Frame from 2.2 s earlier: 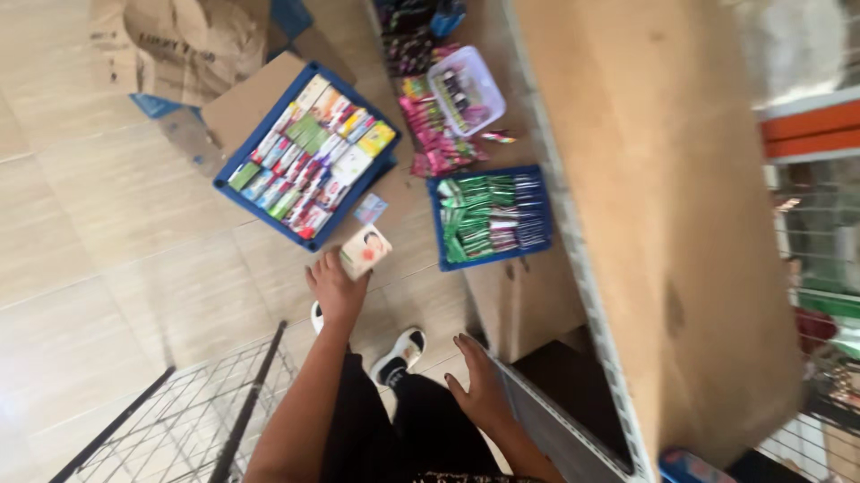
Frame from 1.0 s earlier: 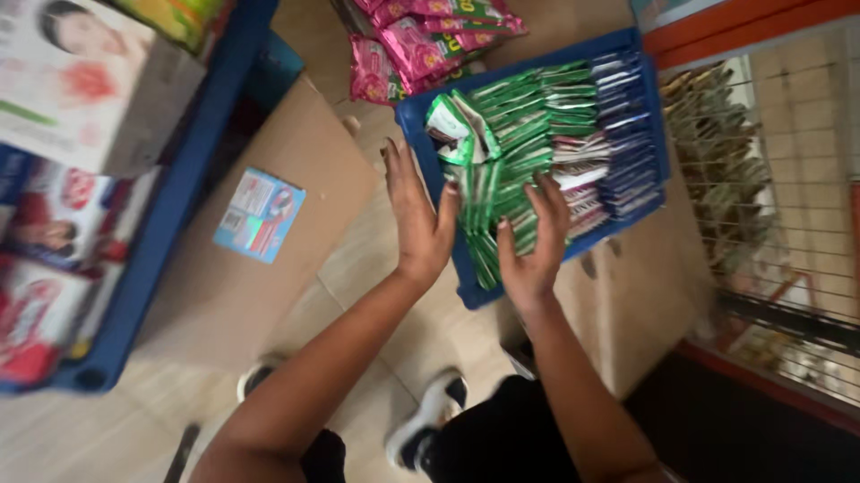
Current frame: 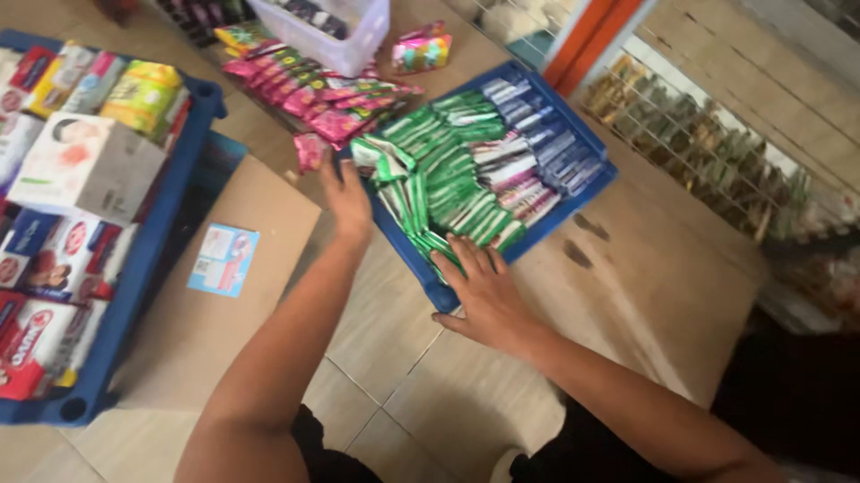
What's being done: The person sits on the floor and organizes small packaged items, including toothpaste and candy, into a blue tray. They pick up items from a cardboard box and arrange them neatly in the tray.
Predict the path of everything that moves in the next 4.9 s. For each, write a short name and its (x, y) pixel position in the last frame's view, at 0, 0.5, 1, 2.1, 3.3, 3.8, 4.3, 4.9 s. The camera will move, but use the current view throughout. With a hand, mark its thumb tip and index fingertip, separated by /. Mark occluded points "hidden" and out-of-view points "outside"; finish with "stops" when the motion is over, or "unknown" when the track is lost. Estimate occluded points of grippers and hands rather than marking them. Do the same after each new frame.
white soap box with a woman's face: (87, 168) (87, 168) (87, 168) (87, 168) (87, 168) (87, 168) (199, 193) (298, 191)
blue tray of green and blue sachets: (473, 181) (484, 178) (610, 237) (685, 279) (490, 288) stops
blue tray of soap bars: (81, 221) hidden hidden hidden outside (15, 243) (94, 262) (249, 227)
light blue Lux soap bar: outside outside outside outside outside outside outside (167, 165)
red and white Nuvo soap bar: outside outside outside outside outside outside outside (142, 146)
left hand: (344, 162)/(322, 150) (336, 164)/(325, 148) (471, 244)/(464, 223) (548, 316)/(555, 270) outside outside unknown
right hand: (434, 316)/(433, 251) (445, 321)/(446, 273) (598, 387)/(574, 325) (593, 375)/(613, 305) (179, 163)/(199, 151) (214, 128)/(217, 113) (273, 166)/(279, 148) (426, 176)/(426, 168)

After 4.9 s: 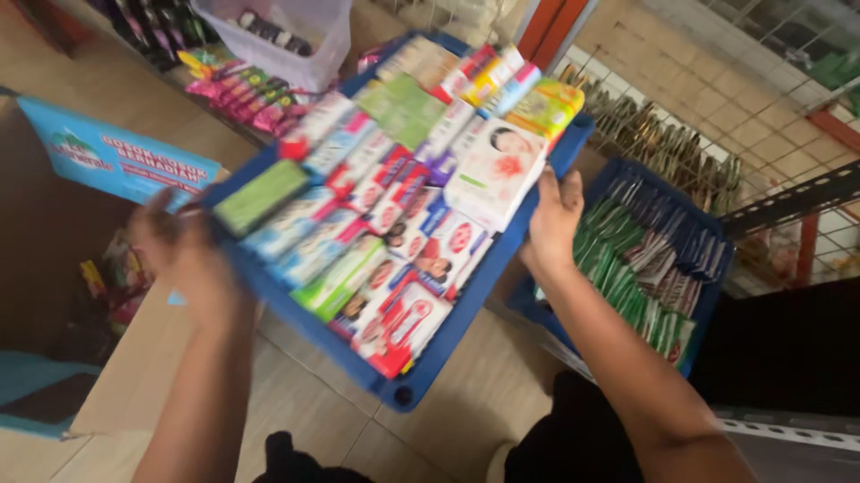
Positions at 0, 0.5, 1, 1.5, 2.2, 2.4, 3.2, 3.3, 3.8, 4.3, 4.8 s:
white soap box with a woman's face: (494, 172) (563, 206) (564, 186) stops
blue tray of soap bars: (400, 208) (482, 222) (478, 213) (477, 210) (485, 208) (484, 205) (490, 193) (492, 195) (501, 181) stops
light blue Lux soap bar: (339, 144) (454, 165) (419, 135) stops
red and white Nuvo soap bar: (314, 125) (438, 151) (393, 131) (393, 131) (393, 131) (393, 131) (393, 131) (393, 131) (393, 131) (393, 131) (405, 134)
left hand: (201, 216)/(175, 195) (347, 195)/(333, 176) (349, 190)/(339, 173) (359, 190)/(349, 172) (382, 136)/(380, 129) (361, 154)/(363, 155) (379, 172)/(385, 157) (380, 170)/(387, 157) (395, 161)/(398, 152) (395, 157)/(397, 145) (409, 149)/(410, 130)
right hand: (545, 174)/(544, 167) (600, 211)/(599, 206) (591, 220)/(592, 220) (541, 219)/(557, 192) (493, 261)/(517, 211) (435, 311)/(441, 250) (440, 315)/(426, 254) (442, 314)/(429, 251) (459, 300)/(441, 234) (460, 302)/(441, 232) (457, 343)/(447, 282)

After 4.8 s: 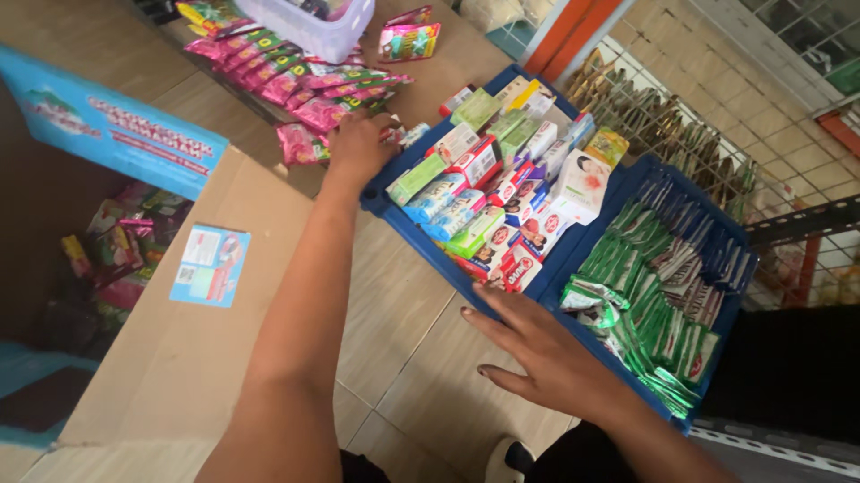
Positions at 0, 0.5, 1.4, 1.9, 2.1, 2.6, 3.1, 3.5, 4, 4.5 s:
light blue Lux soap bar: (414, 136) (414, 136) (414, 132) (418, 99) (510, 125) (536, 288) (651, 197) (573, 241) (562, 237) (558, 230)
red and white Nuvo soap bar: (391, 134) (390, 131) (389, 124) (395, 70) (477, 82) (484, 264) (532, 344) (509, 346) stops
left hand: (397, 151)/(396, 129) (390, 146)/(388, 132) (395, 144)/(386, 132) (399, 98)/(395, 93) (473, 117)/(470, 114) (490, 271)/(496, 259) (516, 346)/(512, 294) (502, 347)/(496, 308) (503, 345)/(498, 306) (503, 339)/(498, 303)
right hand: (486, 375)/(470, 310) (488, 364)/(472, 309) (490, 355)/(475, 308) (495, 355)/(481, 309) (520, 317)/(533, 258) (548, 293)/(552, 250) (648, 202)/(686, 164) (578, 241)/(594, 214) (549, 252)/(562, 216) (535, 258)/(551, 226)

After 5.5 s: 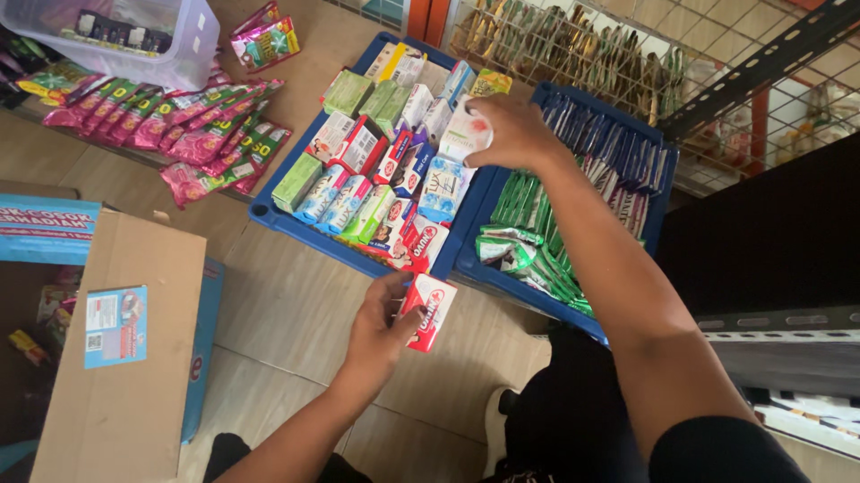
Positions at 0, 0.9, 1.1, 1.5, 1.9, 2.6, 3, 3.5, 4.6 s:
red and white Nuvo soap bar: (426, 313) (420, 279) (480, 203) (479, 210) (480, 208) (436, 176) (413, 180) (409, 189) (416, 168)
left hand: (418, 312)/(408, 278) (414, 297)/(390, 251) (417, 300)/(394, 254) (426, 313)/(417, 262) (432, 324)/(414, 262) (435, 330)/(413, 260) (434, 331)/(412, 262) (433, 331)/(412, 262) (421, 309)/(388, 242)
right hand: (471, 166)/(471, 106) (423, 277)/(403, 243) (489, 187)/(473, 173) (482, 194)/(468, 184) (473, 192)/(464, 161) (427, 160)/(423, 155) (419, 151)/(421, 137) (406, 191)/(401, 167) (409, 253)/(396, 214)

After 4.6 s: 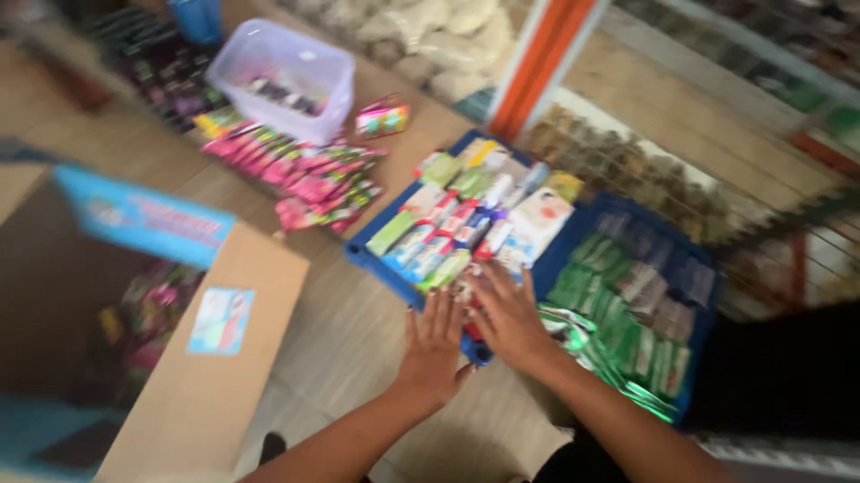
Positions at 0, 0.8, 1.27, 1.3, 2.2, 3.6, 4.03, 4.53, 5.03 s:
blue Le Minerale cardboard box: (134, 322) (134, 322) (152, 325) (154, 325) (191, 308) (175, 302) (174, 289) (164, 283) (181, 283)
left hand: (472, 368)/(456, 298) (346, 297)/(292, 244) (238, 305)/(217, 305) (236, 305)/(218, 305) (240, 345)/(236, 340) (7, 415)/outside outside outside (83, 284)/(29, 269)
right hand: (474, 313)/(470, 276) (453, 316)/(450, 271) (273, 301)/(217, 268) (264, 297)/(212, 268) (273, 319)/(267, 310) (249, 343)/(249, 331) (240, 297)/(229, 288) (228, 290)/(215, 279) (263, 325)/(249, 318)

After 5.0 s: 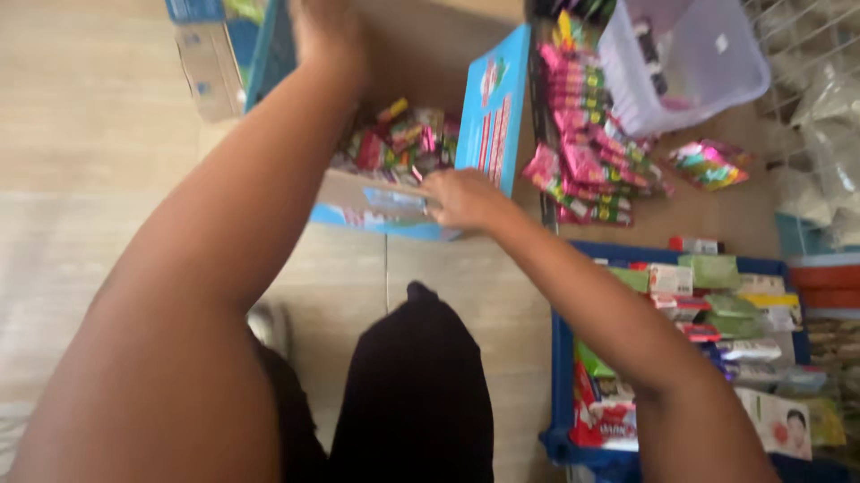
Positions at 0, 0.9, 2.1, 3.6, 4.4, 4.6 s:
blue Le Minerale cardboard box: (396, 114) (366, 101) (395, 107) (421, 71) (470, 107) (470, 107)
clear plastic container: (683, 60) (683, 60) (683, 60) (678, 44) outside outside
left hand: (362, 62)/(347, 18) (461, 8)/outside (465, 27)/(471, 21) (478, 223)/(527, 173) (458, 227)/(505, 196) (462, 227)/(507, 197)
right hand: (429, 217)/(425, 200) (429, 215)/(417, 195) (463, 199)/(439, 175) (642, 115)/(638, 119) outside outside

